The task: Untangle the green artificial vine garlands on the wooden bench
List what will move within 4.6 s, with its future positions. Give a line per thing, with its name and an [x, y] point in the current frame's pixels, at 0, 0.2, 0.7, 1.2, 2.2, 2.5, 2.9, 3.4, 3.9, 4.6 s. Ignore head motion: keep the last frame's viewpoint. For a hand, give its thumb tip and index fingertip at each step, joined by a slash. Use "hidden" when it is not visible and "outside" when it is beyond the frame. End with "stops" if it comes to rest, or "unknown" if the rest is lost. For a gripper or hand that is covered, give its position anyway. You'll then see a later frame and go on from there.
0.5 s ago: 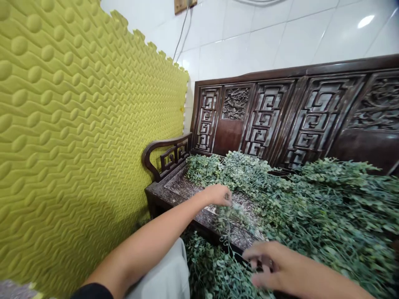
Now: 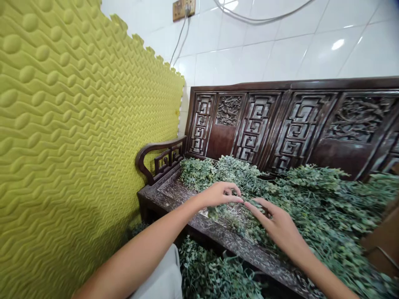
green artificial vine garland: [236, 214] [239, 212] [244, 222] [244, 220] [227, 217] [227, 216] [233, 213] [230, 215] [227, 216] [235, 214]
left hand: [244, 201]/[242, 199] [236, 202]/[234, 199] [250, 206]/[247, 205] [247, 207]/[249, 211] [225, 197]/[227, 199] [231, 198]/[231, 199] [241, 202]/[240, 202] [241, 204]/[241, 205] [245, 205]/[245, 205] [243, 189]/[236, 189]
right hand: [246, 205]/[246, 206] [255, 202]/[254, 209] [252, 207]/[250, 211] [258, 206]/[258, 211] [250, 234]/[250, 240] [249, 246]/[244, 235] [240, 213]/[238, 202] [235, 217]/[233, 208] [232, 214]/[231, 199] [250, 212]/[245, 206]

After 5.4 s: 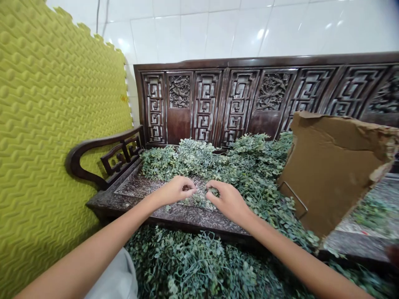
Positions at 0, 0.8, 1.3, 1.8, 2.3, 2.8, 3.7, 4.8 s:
green artificial vine garland: [198, 200] [184, 199] [192, 203] [191, 196] [191, 245] hidden hidden hidden
green artificial vine garland: hidden hidden hidden hidden hidden [222, 189] [199, 178] [206, 203]
left hand: [194, 191]/[196, 195] [174, 182]/[176, 183] [180, 201]/[180, 201] [189, 201]/[191, 184] [182, 239]/[177, 234] [190, 249]/[187, 239] [205, 185]/[202, 169] [206, 190]/[198, 196]
right hand: [209, 192]/[203, 191] [205, 251]/[197, 238] [206, 204]/[207, 205] [195, 199]/[200, 208] [205, 248]/[202, 251] [224, 189]/[225, 176] [202, 179]/[202, 180] [205, 188]/[199, 187]

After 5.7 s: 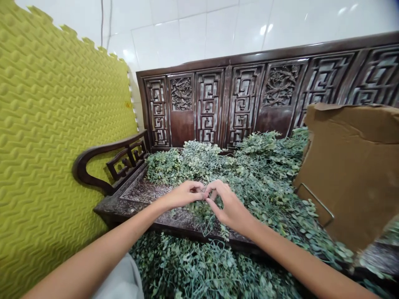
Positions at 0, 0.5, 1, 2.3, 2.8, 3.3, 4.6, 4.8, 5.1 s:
green artificial vine garland: [208, 216] [208, 214] [194, 219] [202, 217] [204, 222] [210, 222] stops
left hand: [212, 196]/[206, 200] [199, 192]/[196, 200] [187, 175]/[190, 182] [202, 200]/[203, 190] [195, 199]/[185, 209] outside [212, 236]/[207, 222] [208, 240]/[207, 234] [200, 207]/[191, 219]
right hand: [210, 198]/[205, 194] [205, 195]/[207, 206] [190, 218]/[192, 227] [199, 184]/[197, 192] [200, 196]/[197, 201] [214, 189]/[213, 195] [210, 187]/[209, 193] [209, 187]/[209, 193] [207, 201]/[212, 206]

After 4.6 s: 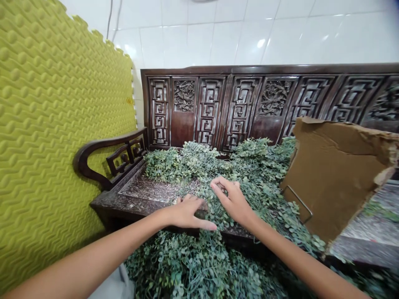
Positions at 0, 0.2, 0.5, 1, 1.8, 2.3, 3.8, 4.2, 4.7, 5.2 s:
green artificial vine garland: [213, 218] [214, 218] [213, 217] [220, 212] [216, 218] [227, 207] [208, 208] [220, 226] [217, 219] [209, 216]
left hand: [214, 228]/[208, 216] [209, 232]/[207, 227] [203, 202]/[194, 213] unknown
right hand: [213, 184]/[211, 190] [212, 184]/[210, 190] [209, 197]/[212, 203] [220, 180]/[225, 192] [202, 193]/[204, 203] [243, 165]/[248, 166] [203, 218]/[212, 232] [212, 190]/[210, 201] [219, 187]/[220, 179] [211, 216]/[208, 196]

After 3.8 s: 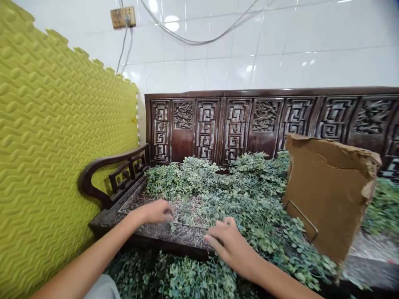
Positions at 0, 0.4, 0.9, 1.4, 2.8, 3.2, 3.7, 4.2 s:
green artificial vine garland: [209, 226] [222, 245] [219, 238] [210, 235] [214, 212] [222, 228] [207, 239] [215, 240]
left hand: [172, 219]/[173, 219] [214, 246]/[210, 229] [210, 227]/[204, 230] [207, 211]/[202, 219] [203, 194]/[202, 200] [213, 199]/[210, 209] [206, 196]/[205, 195] [206, 221]/[216, 207]
right hand: [204, 237]/[214, 253] [212, 207]/[210, 218] [219, 203]/[220, 195] [212, 235]/[208, 213] [232, 207]/[230, 197] [237, 203]/[232, 190] [210, 229]/[213, 229] [219, 218]/[224, 230]

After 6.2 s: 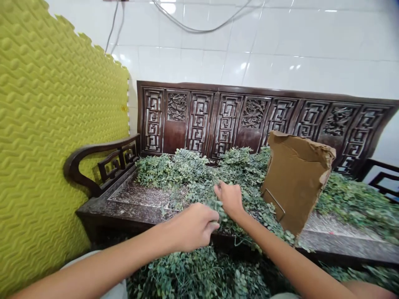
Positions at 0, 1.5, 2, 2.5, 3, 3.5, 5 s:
green artificial vine garland: [215, 208] [183, 267] hidden hidden hidden hidden hidden
green artificial vine garland: hidden hidden [219, 209] [208, 207] [187, 198] [152, 227] [185, 210]
left hand: [220, 237]/[212, 247] [186, 208]/[179, 216] [173, 230]/[167, 228] [196, 201]/[195, 194] [182, 188]/[180, 191] [150, 175]/[150, 178] [170, 199]/[166, 202]
right hand: [219, 186]/[220, 191] [194, 233]/[188, 231] [230, 217]/[222, 200] [207, 188]/[204, 193] [196, 196]/[197, 187] [156, 275]/[154, 264] [201, 208]/[202, 216]

